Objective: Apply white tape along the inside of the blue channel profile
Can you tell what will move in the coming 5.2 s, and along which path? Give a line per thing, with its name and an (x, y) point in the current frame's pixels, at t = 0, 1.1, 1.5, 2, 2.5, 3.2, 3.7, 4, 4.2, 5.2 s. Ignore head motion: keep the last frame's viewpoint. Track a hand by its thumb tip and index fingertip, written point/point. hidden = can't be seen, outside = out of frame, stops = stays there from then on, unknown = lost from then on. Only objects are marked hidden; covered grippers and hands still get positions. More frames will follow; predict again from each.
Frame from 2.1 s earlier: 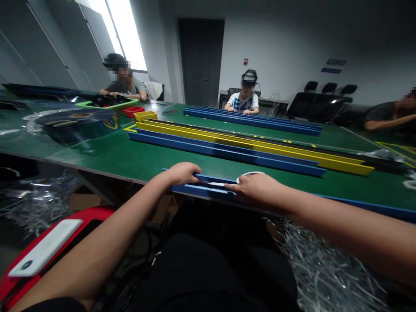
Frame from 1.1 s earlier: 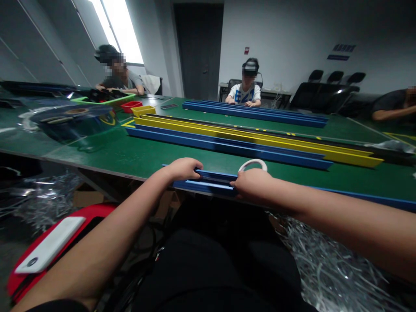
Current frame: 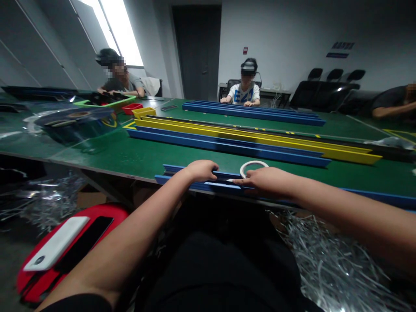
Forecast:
white tape roll: (254, 171) (274, 172) (273, 171) (272, 172) (281, 177) (301, 176) (298, 174) (296, 174) (295, 174) (271, 180)
long blue channel profile: (296, 197) (296, 197) (296, 197) (296, 197) (296, 197) (296, 197) (296, 197) (296, 197) (296, 197) (275, 189)
left hand: (215, 179)/(216, 174) (216, 178)/(217, 172) (216, 178)/(216, 173) (230, 181)/(230, 177) (236, 182)/(234, 178) (236, 182)/(234, 178) (237, 182)/(234, 178) (240, 183)/(236, 179) (252, 185)/(249, 179) (219, 178)/(213, 174)
right hand: (247, 192)/(238, 182) (257, 194)/(261, 190) (257, 196)/(262, 190) (255, 199)/(261, 189) (273, 197)/(261, 185) (282, 201)/(273, 187) (281, 201)/(275, 190) (278, 204)/(278, 196) (277, 206)/(279, 198) (268, 198)/(256, 184)

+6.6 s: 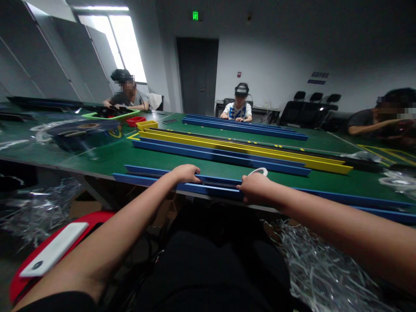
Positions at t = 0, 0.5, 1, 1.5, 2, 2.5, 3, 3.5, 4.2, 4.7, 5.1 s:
white tape roll: (257, 176) (256, 175) (256, 176) (258, 177) (269, 180) stops
left hand: (202, 182)/(196, 179) (202, 182)/(200, 179) (223, 185)/(222, 182) (234, 187)/(232, 184) (233, 186)/(233, 182) (233, 186)/(233, 182) (238, 187)/(236, 184) (241, 187)/(240, 184) (241, 187)/(239, 184) (243, 187)/(239, 185) (249, 186)/(240, 185)
right hand: (246, 200)/(241, 189) (244, 201)/(246, 193) (244, 200)/(245, 192) (246, 198)/(240, 187) (260, 198)/(251, 188) (252, 199)/(253, 193) (250, 199)/(255, 194) (255, 195)/(248, 184) (266, 185)/(262, 179) stops

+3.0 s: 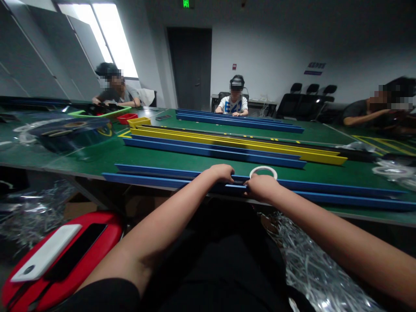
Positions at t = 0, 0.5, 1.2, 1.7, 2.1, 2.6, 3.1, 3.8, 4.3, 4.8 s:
white tape roll: (263, 174) (262, 174) (264, 176) (264, 175) (265, 175) (265, 175) (265, 175) (265, 176) (263, 177) (252, 176)
left hand: (233, 182)/(231, 179) (236, 182)/(235, 179) (236, 182)/(235, 179) (238, 182)/(234, 180) (244, 181)/(235, 180) (244, 181)/(234, 181) (241, 178)/(242, 176) (228, 181)/(223, 180) (195, 178)/(190, 178) (172, 173)/(167, 172)
right hand: (245, 194)/(250, 188) (250, 189)/(243, 179) (260, 180)/(257, 173) (259, 179)/(257, 175) (260, 178)/(258, 176) (261, 178)/(259, 177) (261, 177)/(261, 176) (263, 176)/(263, 177) (261, 178)/(259, 177) (251, 178)/(248, 177)

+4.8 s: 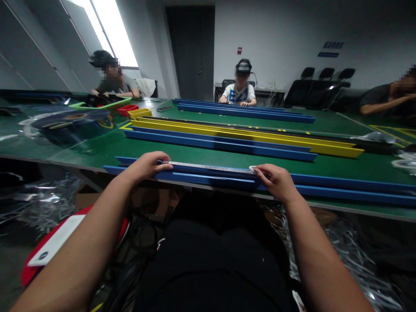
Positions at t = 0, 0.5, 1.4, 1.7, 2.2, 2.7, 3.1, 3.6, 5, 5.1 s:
white tape roll: (258, 170) (251, 170) (274, 169) (270, 171) stops
left hand: (173, 167)/(168, 165) (158, 165)/(158, 164) (163, 165)/(164, 161) (161, 167)/(165, 164) (161, 167)/(165, 163) (161, 169)/(164, 164) (163, 168)/(163, 165) (164, 168)/(163, 165) (181, 165)/(187, 152) (184, 170)/(197, 159)
right hand: (257, 172)/(254, 171) (250, 175)/(246, 173) (268, 167)/(268, 167) (210, 168)/(210, 172) (182, 172)/(179, 172) (172, 173)/(174, 173) (165, 170)/(171, 169) (168, 170)/(170, 170) (184, 171)/(187, 170) (192, 172)/(193, 171)

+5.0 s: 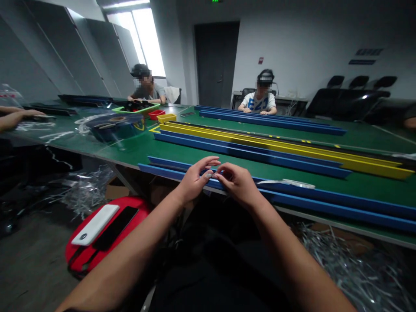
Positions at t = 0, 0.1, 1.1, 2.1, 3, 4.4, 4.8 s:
white tape roll: (298, 184) (298, 184) (283, 195) (252, 222) (246, 225) (244, 227) (245, 232)
strip of white tape: hidden hidden (242, 179) (242, 204) (239, 226) (231, 244) (230, 244)
left hand: (213, 171)/(217, 158) (218, 176)/(228, 166) (220, 179)/(224, 179) (231, 219)/(231, 212) (232, 211)/(233, 215) (230, 213)/(230, 224) (234, 222)/(238, 226)
right hand: (216, 176)/(216, 176) (224, 178)/(223, 177) (291, 198)/(284, 188) (261, 228)/(258, 220) (254, 231)/(250, 223) (253, 232)/(248, 222) (250, 237)/(246, 229)

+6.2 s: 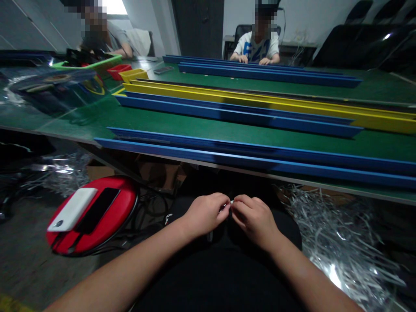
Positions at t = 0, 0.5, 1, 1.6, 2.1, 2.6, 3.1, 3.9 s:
white tape roll: (238, 204) (242, 204) (269, 152) (273, 151) (277, 150) stops
strip of white tape: (211, 229) (210, 229) (207, 233) (208, 235) (204, 222) (216, 210) (258, 183) (277, 186)
left hand: (228, 208)/(229, 208) (222, 201)/(222, 203) (223, 203)/(225, 204) (226, 203)/(226, 205) (200, 174)/(220, 185) (200, 175)/(210, 174) (223, 187)/(226, 184) (285, 194)/(288, 192)
right hand: (233, 211)/(232, 210) (236, 217)/(230, 211) (289, 134)/(280, 128) (283, 137)/(278, 133) (211, 237)/(206, 213) (241, 234)/(231, 233) (288, 186)/(278, 174) (291, 199)/(285, 190)

